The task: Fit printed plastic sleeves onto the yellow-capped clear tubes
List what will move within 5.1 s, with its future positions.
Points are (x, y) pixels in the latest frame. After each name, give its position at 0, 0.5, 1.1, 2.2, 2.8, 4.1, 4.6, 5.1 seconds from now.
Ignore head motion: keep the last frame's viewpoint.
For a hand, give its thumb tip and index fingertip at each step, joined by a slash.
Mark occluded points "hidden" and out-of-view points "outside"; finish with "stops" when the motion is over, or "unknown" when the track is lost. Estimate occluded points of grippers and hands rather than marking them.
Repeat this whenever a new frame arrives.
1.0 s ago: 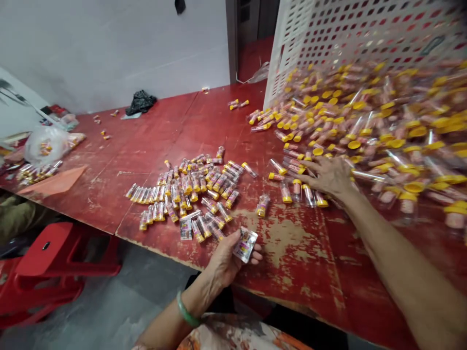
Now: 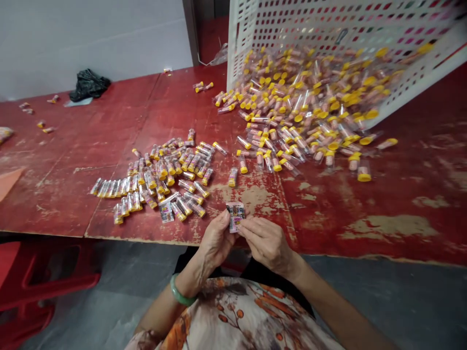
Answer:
stack of printed plastic sleeves: (236, 217) (279, 223) (408, 241) (204, 210) (209, 210) (217, 223) (220, 222) hidden
small stack of printed plastic sleeves: hidden hidden (334, 218) (321, 220) stops
yellow-capped clear tube: hidden hidden hidden (242, 162) (241, 236) (226, 222) (228, 214) (213, 197)
left hand: (233, 214)/(239, 209) (282, 232)/(282, 217) (345, 219)/(335, 206) (208, 204)/(207, 203) (222, 208)/(216, 205) (232, 223)/(230, 220) (236, 224)/(234, 221) unknown
right hand: (245, 232)/(233, 231) (294, 238)/(283, 234) (420, 268)/(418, 256) (238, 166)/(242, 168) (246, 243)/(240, 231) (245, 235)/(238, 227) (242, 232)/(235, 229) (275, 161)/(275, 164)

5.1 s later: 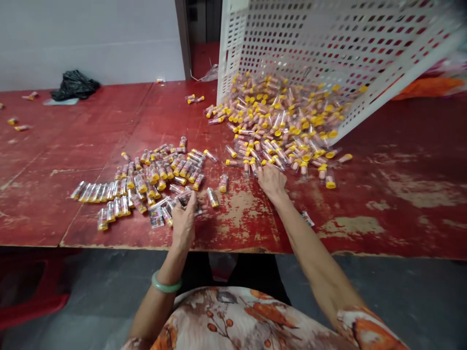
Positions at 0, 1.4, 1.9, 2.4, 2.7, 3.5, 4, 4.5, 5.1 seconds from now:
stack of printed plastic sleeves: hidden (206, 220) (219, 220) (213, 221) (216, 224) (212, 222) (210, 224) (207, 219) (178, 189)
yellow-capped clear tube: (260, 171) (262, 198) (243, 225) (245, 242) (244, 238) (226, 224) (223, 220) (218, 212) (216, 185)
right hand: (261, 169)/(261, 172) (262, 199)/(263, 196) (231, 226)/(239, 218) (247, 246)/(244, 232) (242, 243)/(243, 232) (235, 241)/(232, 226) (232, 230)/(228, 229) (228, 225)/(220, 221) (284, 189)/(285, 184)

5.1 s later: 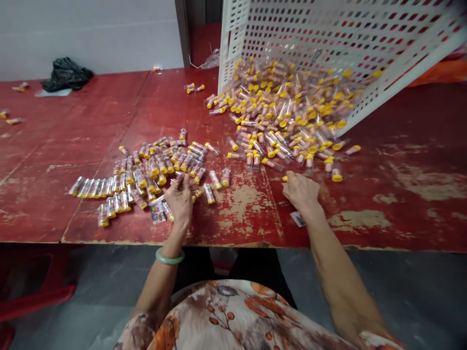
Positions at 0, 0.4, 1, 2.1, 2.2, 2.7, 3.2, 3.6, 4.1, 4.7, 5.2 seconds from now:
stack of printed plastic sleeves: (177, 185) (216, 209) (219, 219) (221, 219) (220, 219) (214, 217) (212, 220) (210, 220) (208, 220) (217, 223) (217, 220)
yellow-capped clear tube: (290, 182) (249, 235) (250, 250) (265, 236) (264, 234) (263, 240) (255, 243) (247, 241) (236, 233) (232, 220) (232, 217)
left hand: (192, 175)/(192, 178) (228, 209)/(223, 204) (234, 217)/(230, 214) (236, 218)/(230, 214) (236, 218)/(229, 214) (231, 215)/(224, 213) (227, 214)/(224, 214) (224, 213)/(221, 215) (221, 214)/(220, 215) (234, 226)/(232, 223) (234, 223)/(231, 221)
right hand: (287, 182)/(288, 177) (249, 226)/(247, 225) (241, 229)/(240, 232) (270, 233)/(265, 226) (268, 235)/(265, 225) (265, 243)/(266, 231) (258, 248)/(262, 237) (246, 247)/(253, 237) (236, 241)/(244, 231) (237, 230)/(239, 224) (243, 232)/(236, 224)

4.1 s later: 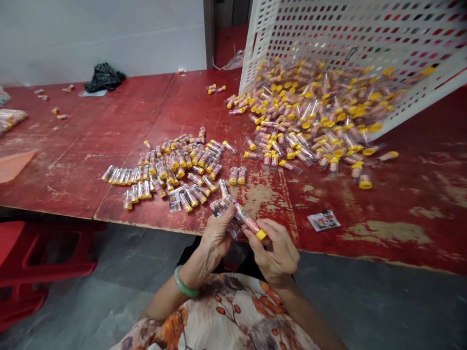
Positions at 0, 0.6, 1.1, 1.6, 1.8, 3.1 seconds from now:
stack of printed plastic sleeves: (223, 210) (231, 214) (232, 212) (216, 203) (214, 194) (225, 209)
yellow-capped clear tube: (250, 224) (246, 212) (246, 210) (230, 156) stops
yellow-capped clear tube: (290, 166) (290, 166) (290, 166) (290, 166) (290, 166) (261, 229)
left hand: (237, 205)/(234, 207) (248, 217)/(246, 216) (249, 215)/(245, 214) (218, 193)/(220, 191) (222, 196)/(220, 189) (241, 211)/(238, 208)
right hand: (249, 233)/(258, 222) (250, 223)/(253, 217) (256, 225)/(251, 216) (238, 160)/(232, 159) (250, 158)/(246, 154) (247, 218)/(246, 220)

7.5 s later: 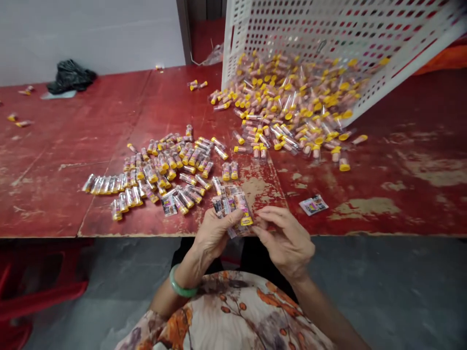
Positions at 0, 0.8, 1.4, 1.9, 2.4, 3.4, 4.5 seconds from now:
stack of printed plastic sleeves: (225, 207) (224, 191) (203, 188) (244, 193) (304, 200) (197, 190) (241, 196)
yellow-capped clear tube: (244, 209) (230, 185) (220, 185) stops
yellow-capped clear tube: (243, 149) (243, 149) (243, 143) (288, 183) (365, 229) (258, 213) (330, 228)
left hand: (243, 212)/(243, 206) (230, 181)/(232, 185) (201, 181)/(203, 178) unknown
right hand: (258, 227)/(259, 217) (238, 190)/(233, 181) (241, 149)/(234, 149) (285, 166)/(285, 169) (339, 211)/(344, 217) (259, 215)/(254, 206) (322, 220)/(328, 211)

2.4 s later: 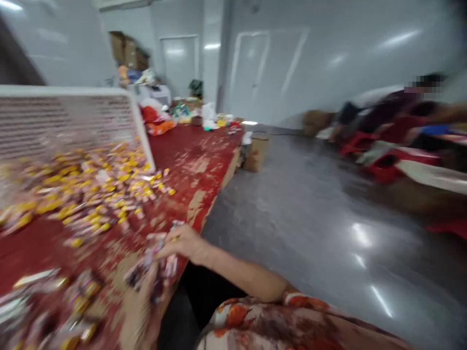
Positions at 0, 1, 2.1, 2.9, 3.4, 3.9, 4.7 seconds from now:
stack of printed plastic sleeves: (143, 268) outside (86, 341) (114, 292) (113, 299) (108, 320) (115, 327)
yellow-capped clear tube: (171, 257) outside (165, 272) (169, 202) (152, 271) (143, 301) (130, 304)
left hand: (162, 264)/(154, 263) outside (98, 311)/(96, 319) (119, 274)/(122, 279) (124, 279)/(126, 282) (118, 297)/(123, 301) (135, 305)/(138, 305)
right hand: (159, 257)/(169, 252) (111, 342)/(101, 338) (167, 264)/(159, 259) (166, 200)/(166, 199) (165, 274)/(152, 270) (159, 299)/(144, 299) (151, 312)/(142, 301)

